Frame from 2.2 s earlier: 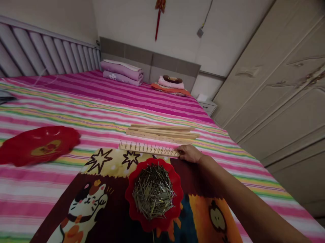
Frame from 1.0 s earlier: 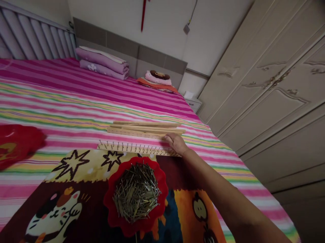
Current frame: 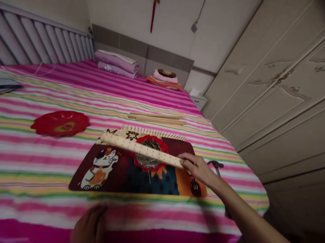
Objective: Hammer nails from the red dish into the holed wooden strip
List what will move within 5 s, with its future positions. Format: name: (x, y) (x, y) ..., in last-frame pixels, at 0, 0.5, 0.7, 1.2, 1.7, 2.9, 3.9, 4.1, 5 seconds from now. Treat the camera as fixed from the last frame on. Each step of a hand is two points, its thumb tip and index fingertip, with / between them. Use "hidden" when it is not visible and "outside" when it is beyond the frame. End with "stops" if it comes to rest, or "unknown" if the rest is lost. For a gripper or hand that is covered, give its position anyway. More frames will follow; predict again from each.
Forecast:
holed wooden strip: (145, 151) (136, 194) (135, 200) (141, 193) (136, 198) (146, 201) (173, 191) stops
claw hammer with black handle: (221, 181) (221, 181) (221, 181) (221, 181) (221, 181) (221, 181) (221, 205) (214, 215) (210, 212)
left hand: (100, 219)/(104, 209) (99, 219)/(105, 210) (100, 219)/(105, 210) (129, 201)/(131, 193) (151, 178)/(146, 179) (131, 203)/(128, 192) (195, 181)/(191, 180) (196, 181)/(192, 180) (192, 183)/(192, 186)
right hand: (181, 160)/(176, 161) (170, 186)/(164, 188) (168, 186)/(163, 188) (161, 196)/(161, 182) (162, 196)/(160, 185) (177, 185)/(177, 176) (226, 199)/(221, 203) (223, 221)/(219, 224) (223, 223)/(213, 201)

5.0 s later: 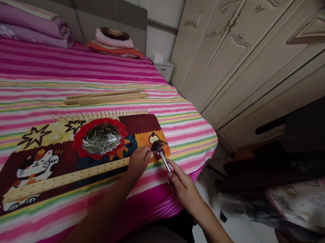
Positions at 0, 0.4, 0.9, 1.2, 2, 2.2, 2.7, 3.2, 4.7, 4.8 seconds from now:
claw hammer with black handle: (168, 167) (169, 170) (173, 179) (172, 180) (173, 180) (173, 181) (173, 181) (174, 180) (163, 168) (161, 170)
small steel nail: hidden hidden hidden hidden (99, 141) (110, 154) (126, 151) (141, 149) (146, 153) (146, 153)
left hand: (151, 152)/(152, 153) (150, 152)/(152, 154) (106, 143)/(109, 140) (102, 143)/(105, 142) (101, 142)/(100, 139) (110, 156)/(109, 154) (104, 166)/(106, 166) (145, 152)/(142, 151) (144, 153)/(146, 155) (144, 153)/(146, 155)
right hand: (171, 174)/(166, 160) (170, 174)/(167, 160) (173, 179)/(173, 170) (172, 179)/(173, 169) (173, 178)/(173, 169) (173, 178)/(174, 169) (173, 178)/(173, 169) (173, 178)/(174, 169) (165, 176)/(161, 159) (163, 177)/(159, 160)

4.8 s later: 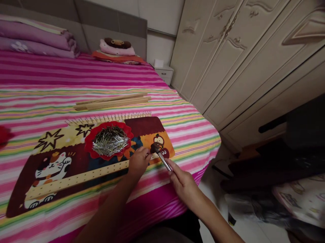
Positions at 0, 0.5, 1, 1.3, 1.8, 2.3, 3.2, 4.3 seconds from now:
claw hammer with black handle: (168, 168) (180, 177) (180, 177) (180, 177) (181, 178) (182, 177) (168, 168) (178, 174)
small steel nail: hidden hidden hidden hidden (118, 144) (145, 153) (147, 154) hidden
left hand: (150, 154)/(151, 155) (143, 152)/(146, 151) (117, 144)/(118, 147) (116, 144)/(117, 146) (122, 148)/(120, 144) (147, 153)/(145, 152) (146, 155)/(147, 157) (116, 148)/(116, 149)
right hand: (170, 175)/(165, 159) (180, 173)/(181, 165) (180, 174)/(180, 166) (180, 173)/(180, 167) (180, 174)/(181, 166) (181, 173)/(181, 166) (171, 176)/(167, 162) (178, 171)/(179, 164)

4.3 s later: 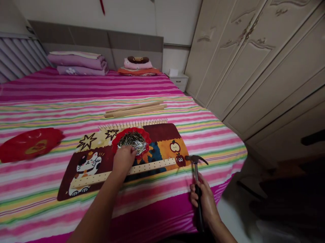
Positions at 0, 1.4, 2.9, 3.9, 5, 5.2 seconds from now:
claw hammer with black handle: (197, 184) (198, 184) (198, 183) (193, 173) (200, 186) (200, 186)
small steel nail: hidden hidden hidden hidden (142, 154) (150, 157)
left hand: (137, 151)/(137, 152) (129, 153)/(130, 154) (159, 160)/(161, 160) (159, 162)/(161, 162) (142, 156)/(143, 153) (151, 161)/(150, 157)
right hand: (197, 180)/(197, 172) (197, 180)/(197, 173) (198, 179)/(197, 172) (192, 176)/(192, 164) (199, 181)/(199, 175) (199, 181)/(200, 175)

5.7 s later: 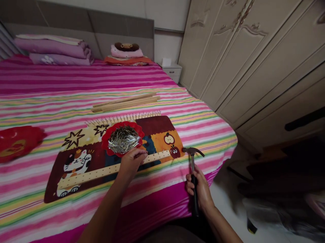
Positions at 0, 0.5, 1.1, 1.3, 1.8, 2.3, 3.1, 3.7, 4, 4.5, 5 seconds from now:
claw hammer with black handle: (193, 175) (193, 175) (177, 170) (167, 168) (187, 166) (190, 173) stops
small steel nail: hidden hidden hidden hidden hidden hidden (119, 146) (120, 145) (119, 147) (122, 155) (123, 150)
left hand: (148, 154)/(147, 153) (148, 154)/(148, 152) (149, 155)/(150, 157) (148, 156)/(150, 157) (148, 157)/(150, 156) (119, 142)/(117, 144) (123, 146)/(121, 147) (121, 146)/(120, 145) (116, 150)/(121, 149) (119, 158)/(122, 156) (125, 152)/(126, 151)
right hand: (193, 171)/(193, 165) (193, 171)/(193, 165) (178, 174)/(174, 162) (169, 175)/(163, 159) (185, 165)/(186, 156) (188, 168)/(189, 161) stops

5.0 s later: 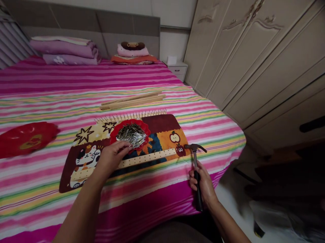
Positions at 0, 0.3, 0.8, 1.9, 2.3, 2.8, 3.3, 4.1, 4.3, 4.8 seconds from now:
claw hammer with black handle: (196, 171) (196, 170) (196, 170) (186, 160) (194, 170) (194, 170) (194, 170) (193, 168) (173, 167) (159, 167)
small steel nail: (131, 146) (148, 152) (149, 153) (148, 155) hidden hidden hidden hidden hidden hidden
small steel nail: hidden hidden hidden hidden hidden (128, 140) (143, 155) stops
left hand: (132, 148)/(133, 148) (149, 153)/(149, 152) (149, 154)/(150, 154) (148, 156)/(150, 156) (126, 142)/(127, 143) (126, 140)/(126, 143) (143, 156)/(143, 156) stops
right hand: (195, 167)/(195, 161) (195, 167)/(195, 160) (195, 167)/(195, 160) (186, 163)/(186, 152) (192, 166)/(193, 159) (193, 165)/(193, 159) (193, 165)/(193, 159) (191, 167)/(191, 157) (176, 173)/(171, 159) (162, 173)/(155, 158)

